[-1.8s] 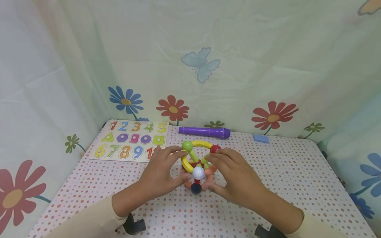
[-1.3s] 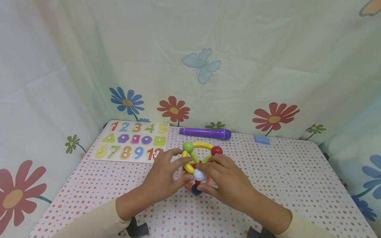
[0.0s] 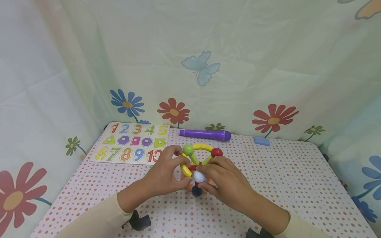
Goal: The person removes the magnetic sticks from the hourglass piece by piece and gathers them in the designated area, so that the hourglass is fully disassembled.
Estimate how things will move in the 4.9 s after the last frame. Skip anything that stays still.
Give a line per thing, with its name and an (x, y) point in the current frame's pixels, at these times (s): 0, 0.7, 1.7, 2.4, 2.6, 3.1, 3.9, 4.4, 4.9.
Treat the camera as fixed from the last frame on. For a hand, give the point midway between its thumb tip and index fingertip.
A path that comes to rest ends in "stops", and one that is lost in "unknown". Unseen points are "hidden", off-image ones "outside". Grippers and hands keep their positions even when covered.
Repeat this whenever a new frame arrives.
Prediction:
yellow curved magnetic stick: (184, 168) (177, 171) (148, 177) (131, 178) (128, 177) stops
left hand: (198, 174) (192, 171) (160, 178) (143, 178) (140, 178) (137, 178) (176, 156) (196, 152) (197, 155)

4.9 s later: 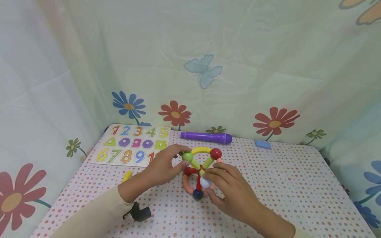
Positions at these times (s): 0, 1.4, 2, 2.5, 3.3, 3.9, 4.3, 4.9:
white magnetic ball: (205, 181) (223, 164) (220, 159) stops
lime green straight magnetic stick: (202, 173) (211, 167) (210, 165) stops
peach curved magnetic stick: (220, 161) (214, 150) (207, 147) stops
left hand: (198, 158) (192, 173) (194, 184) (195, 187) (210, 160) (208, 161) stops
right hand: (213, 185) (235, 165) (228, 160) stops

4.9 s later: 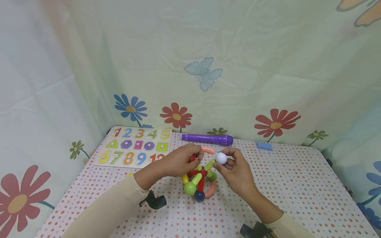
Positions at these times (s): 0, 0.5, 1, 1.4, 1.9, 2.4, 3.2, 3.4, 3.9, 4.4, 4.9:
white magnetic ball: (221, 158) (225, 156) (241, 150) (247, 149) (247, 149) (245, 148) stops
right hand: (227, 160) (231, 158) (247, 151) (254, 149) (255, 149) (253, 149) (251, 146) (247, 144) (232, 157) (222, 166) (219, 167)

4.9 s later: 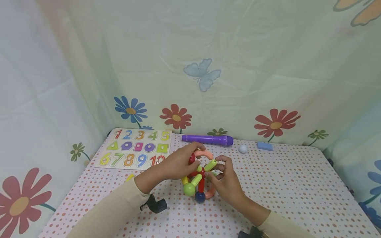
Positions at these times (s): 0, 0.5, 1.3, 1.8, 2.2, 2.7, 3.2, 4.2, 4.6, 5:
lime green straight magnetic stick: (210, 165) (210, 165) (216, 163) (233, 165) (240, 169) (246, 182) (252, 183) stops
right hand: (219, 167) (219, 167) (223, 163) (239, 166) (246, 170) (253, 183) (258, 185) (249, 178) (209, 195) (196, 196)

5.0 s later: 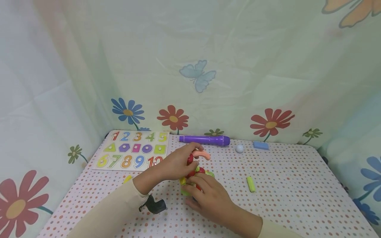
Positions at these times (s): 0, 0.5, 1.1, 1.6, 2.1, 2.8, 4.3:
peach curved magnetic stick: (202, 154) (201, 154) (195, 155) (190, 160) (188, 162) (186, 162) (190, 158)
left hand: (209, 156) (207, 157) (205, 158) (200, 161) (198, 165) (199, 166) (196, 167)
right hand: (193, 195) (198, 193) (216, 184) (229, 174) (230, 169) (231, 165) (231, 166)

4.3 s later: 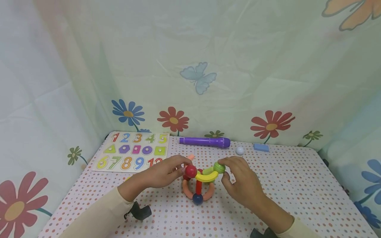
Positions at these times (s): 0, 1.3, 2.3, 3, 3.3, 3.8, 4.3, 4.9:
peach curved magnetic stick: (190, 159) (168, 189) (165, 194) (141, 185) (123, 186) stops
left hand: (197, 169) (178, 201) (178, 197) (154, 186) (136, 185) (130, 188) (133, 186) (170, 175)

